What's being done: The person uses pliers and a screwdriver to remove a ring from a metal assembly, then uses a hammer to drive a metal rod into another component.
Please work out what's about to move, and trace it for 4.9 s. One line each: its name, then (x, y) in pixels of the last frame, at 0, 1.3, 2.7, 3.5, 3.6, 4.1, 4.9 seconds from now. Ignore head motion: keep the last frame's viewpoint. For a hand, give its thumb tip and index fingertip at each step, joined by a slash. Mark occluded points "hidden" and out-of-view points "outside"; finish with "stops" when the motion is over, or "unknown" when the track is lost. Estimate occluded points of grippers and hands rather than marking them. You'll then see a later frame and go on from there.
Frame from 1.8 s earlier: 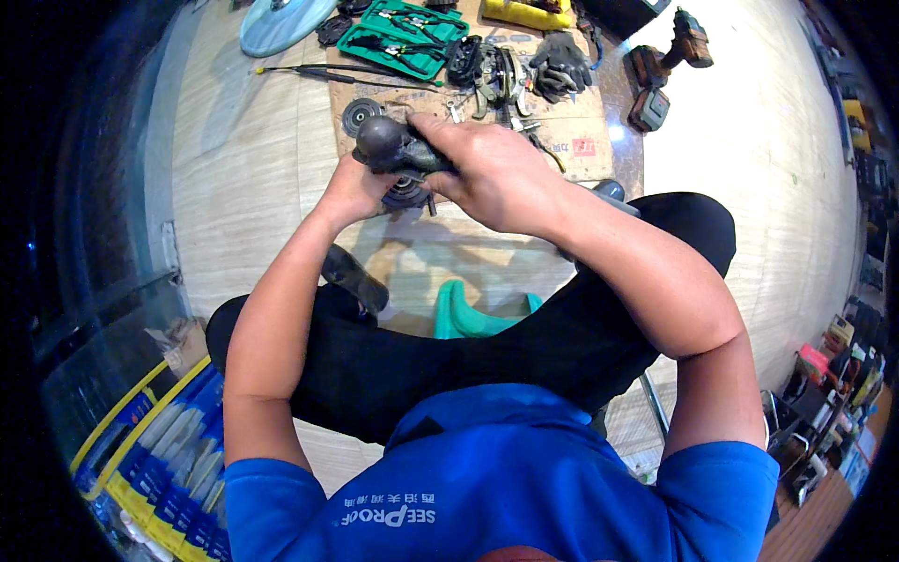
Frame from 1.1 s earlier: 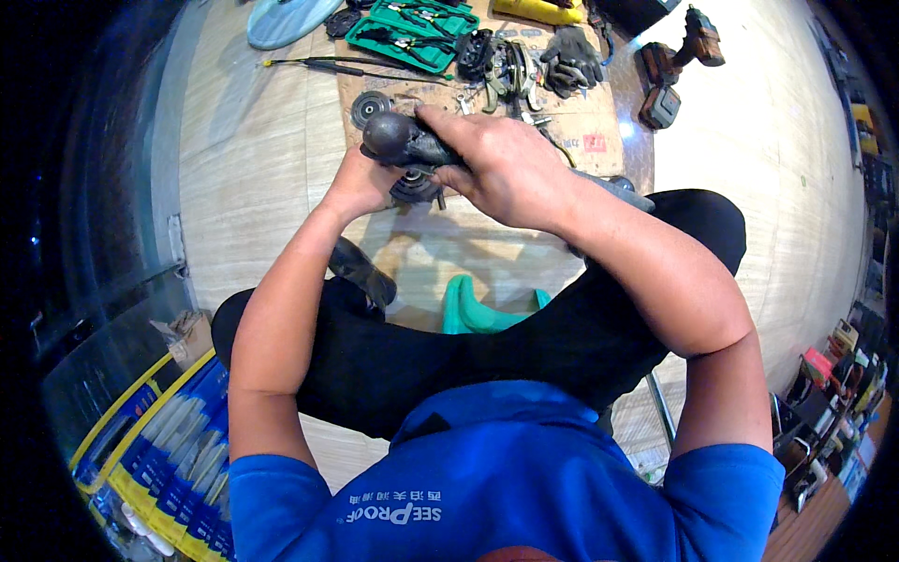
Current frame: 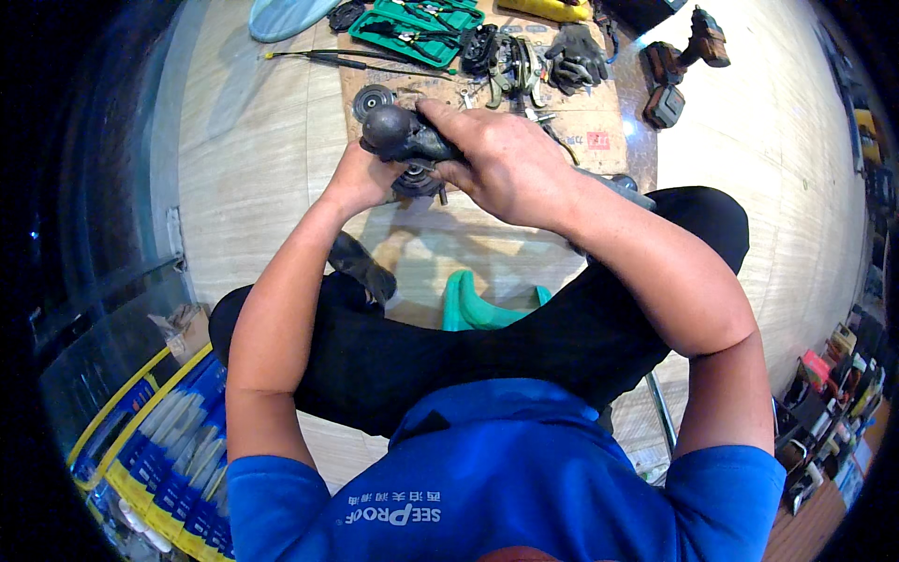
ball-peen hammer with grey handle: (419, 139) (413, 151) (408, 158) (414, 159) (418, 155) (417, 172) (422, 178)
left hand: (408, 157)/(411, 138) (400, 168)/(405, 150) (397, 172)/(396, 159) (392, 178)/(391, 160) (396, 176)/(394, 156) (404, 194)/(405, 170) (402, 201)/(404, 178)
right hand: (448, 173)/(427, 105) (444, 181)/(428, 124) (441, 182)/(425, 132) (452, 189)/(424, 126) (455, 183)/(429, 124) (452, 196)/(432, 150) (460, 205)/(432, 150)

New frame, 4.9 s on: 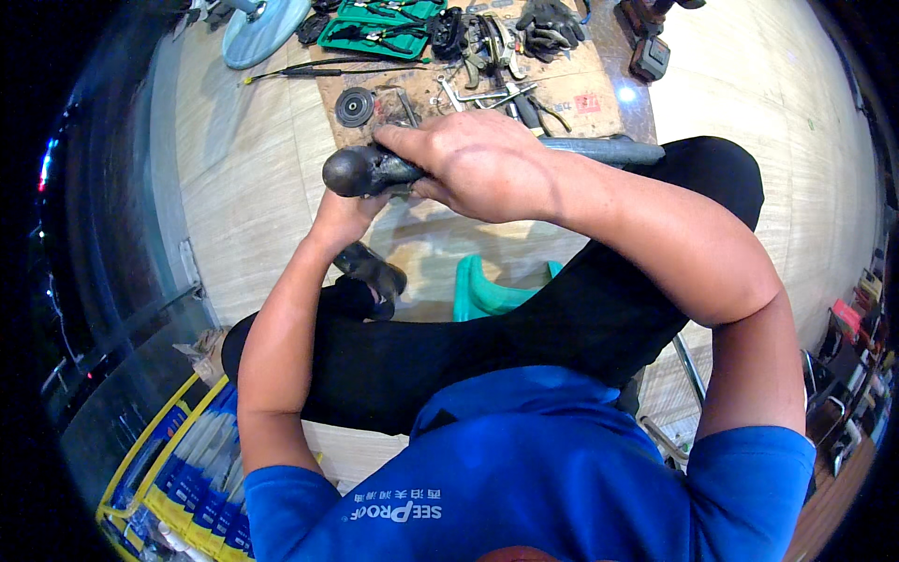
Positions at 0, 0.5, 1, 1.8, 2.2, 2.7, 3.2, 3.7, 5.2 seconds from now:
ball-peen hammer with grey handle: (386, 167) (391, 176) (396, 184) (396, 163) (397, 194) (399, 145) (400, 181) (395, 166) (396, 154)
left hand: (388, 195)/(387, 172) (392, 199)/(395, 180) (388, 198)/(394, 187) (403, 198)/(398, 180) (391, 204)/(397, 193) (398, 195)/(392, 179) (402, 194)/(403, 179) (406, 186)/(403, 169) (392, 172)/(387, 150)
right hand: (430, 187)/(391, 137) (435, 180)/(405, 154) (441, 188)/(415, 167) (440, 185)/(402, 138) (448, 198)/(415, 172) (442, 170)/(407, 122) (444, 195)/(405, 152) (448, 183)/(409, 134) (446, 170)/(421, 133)

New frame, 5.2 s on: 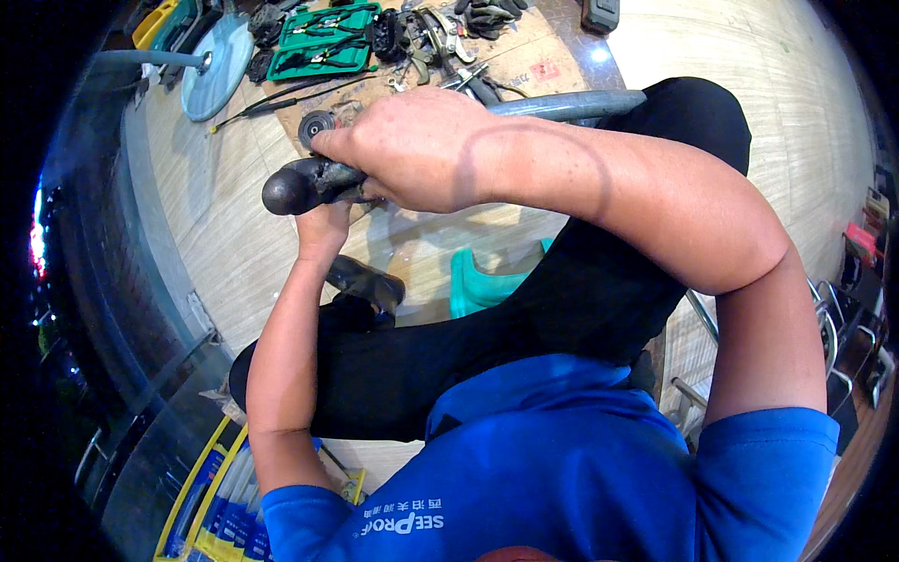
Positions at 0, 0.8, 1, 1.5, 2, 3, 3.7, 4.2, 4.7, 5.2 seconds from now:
ball-peen hammer with grey handle: (329, 180) (334, 185) (337, 183) (336, 172) (325, 160) (331, 164) (337, 160) (328, 153) (332, 166) (337, 160)
left hand: (354, 190)/(344, 169) (357, 177)/(350, 156) stops
right hand: (380, 181)/(348, 152) (385, 185)/(346, 154) (385, 185)/(351, 153) (385, 177)/(353, 149) (376, 167)/(352, 146) (379, 169)/(352, 147) (382, 172)/(353, 142) (374, 161)/(345, 134) (381, 175)/(351, 144) (384, 174)/(351, 145)

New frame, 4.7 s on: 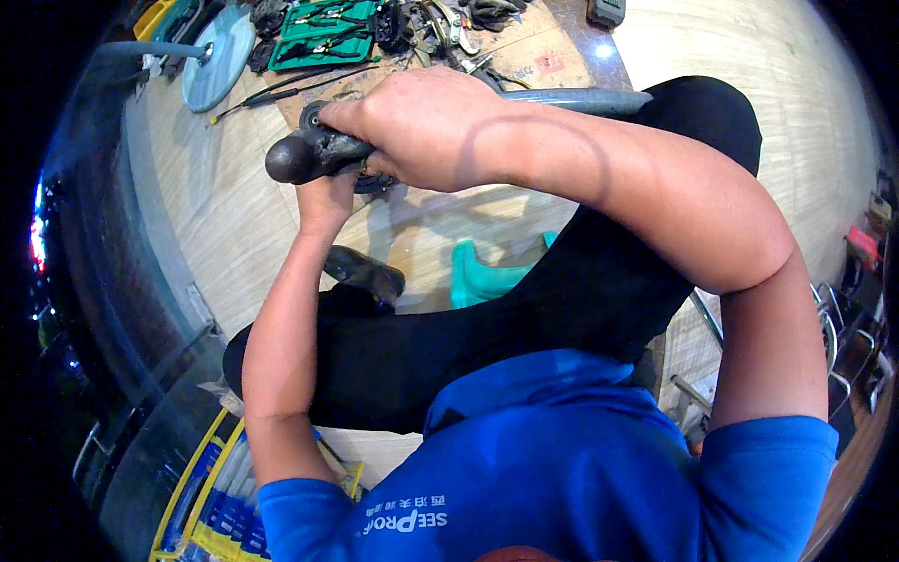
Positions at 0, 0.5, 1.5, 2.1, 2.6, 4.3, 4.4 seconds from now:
ball-peen hammer with grey handle: (333, 152) (338, 146) (328, 156) (350, 154) (349, 140) (323, 134) (320, 130)
blue-handled screwdriver: hidden hidden hidden hidden (346, 178) (328, 172) (329, 170)
left hand: (356, 165)/(348, 144) (357, 166)/(350, 144) (370, 172)/(359, 152) (367, 175)/(360, 151) (359, 184)/(351, 166) (345, 177)/(336, 168) (342, 175)/(332, 172)
right hand: (383, 162)/(352, 130) (386, 161)/(352, 131) (381, 160)/(345, 132) (400, 165)/(358, 127) (397, 154)/(353, 118) (373, 149)/(328, 115) (371, 143)/(325, 107)

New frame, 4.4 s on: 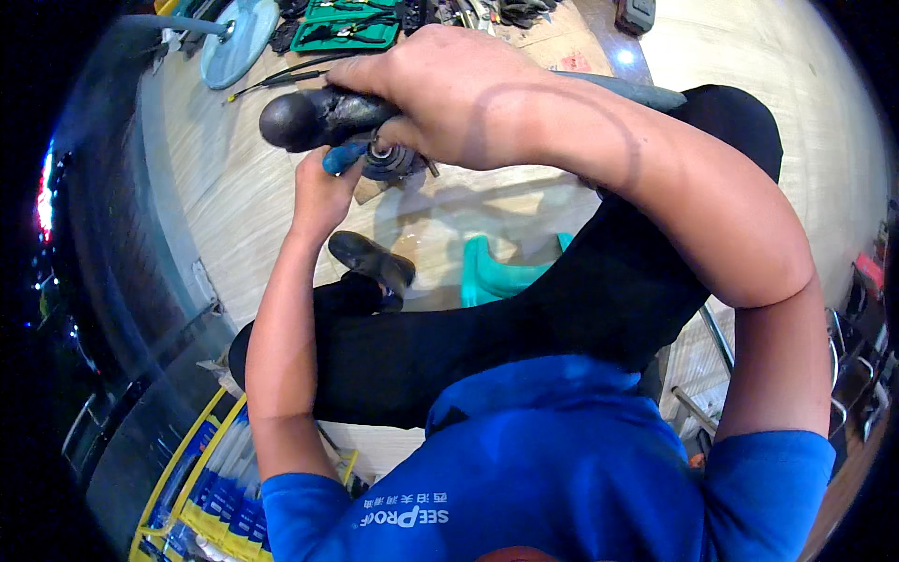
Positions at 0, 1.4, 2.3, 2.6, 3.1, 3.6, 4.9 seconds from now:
ball-peen hammer with grey handle: (343, 112) (344, 137) (342, 130) (340, 134) (340, 131) (323, 131) (332, 127)
left hand: (359, 161)/(349, 158) (361, 150)/(365, 133) (356, 147)/(345, 125) (359, 151)/(351, 128) (356, 144)/(349, 127) (364, 147)/(358, 127) (365, 143)/(361, 122)
right hand: (395, 130)/(349, 90) (390, 150)/(351, 112) (396, 136)/(371, 120) (396, 139)/(370, 124) (386, 143)/(355, 113) (377, 136)/(348, 115) (388, 136)/(365, 116)

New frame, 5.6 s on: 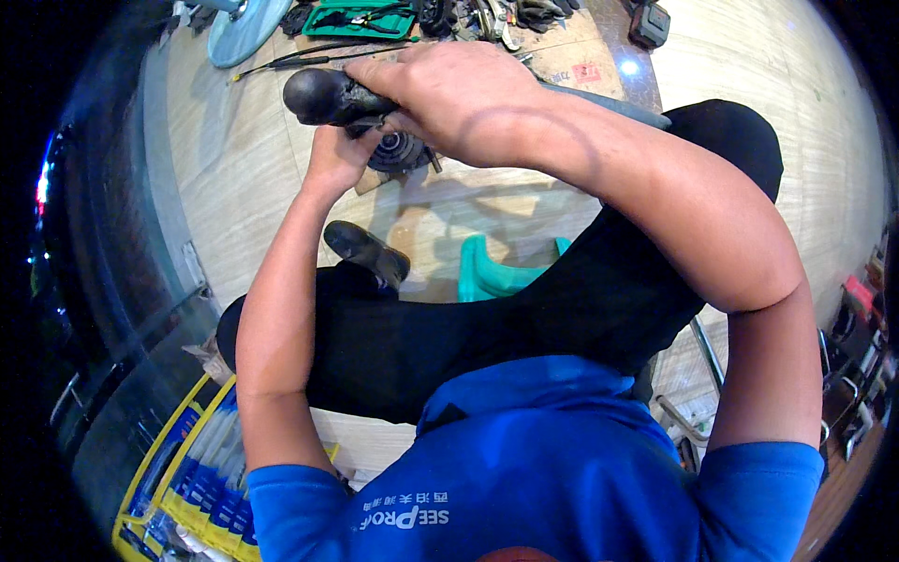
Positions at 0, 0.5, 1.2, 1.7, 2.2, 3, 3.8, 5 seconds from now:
ball-peen hammer with grey handle: (355, 100) (359, 99) (363, 100) (369, 106) (349, 112) (340, 121) (332, 134) (355, 107)
blue-handled screwdriver: (360, 129) (362, 129) (364, 131) hidden hidden hidden hidden (329, 136)
left hand: (384, 129)/(379, 106) (383, 132)/(380, 103) (388, 133)/(384, 105) (388, 132)/(382, 113) (367, 134)/(359, 125) (372, 139)/(358, 125) (374, 147)/(358, 125) (355, 131)/(346, 116)
right hand: (405, 117)/(386, 91) (400, 122)/(386, 89) (412, 118)/(395, 89) (419, 126)/(384, 87) (398, 128)/(363, 93) (393, 125)/(371, 106) (385, 137)/(360, 118) (396, 129)/(355, 88)

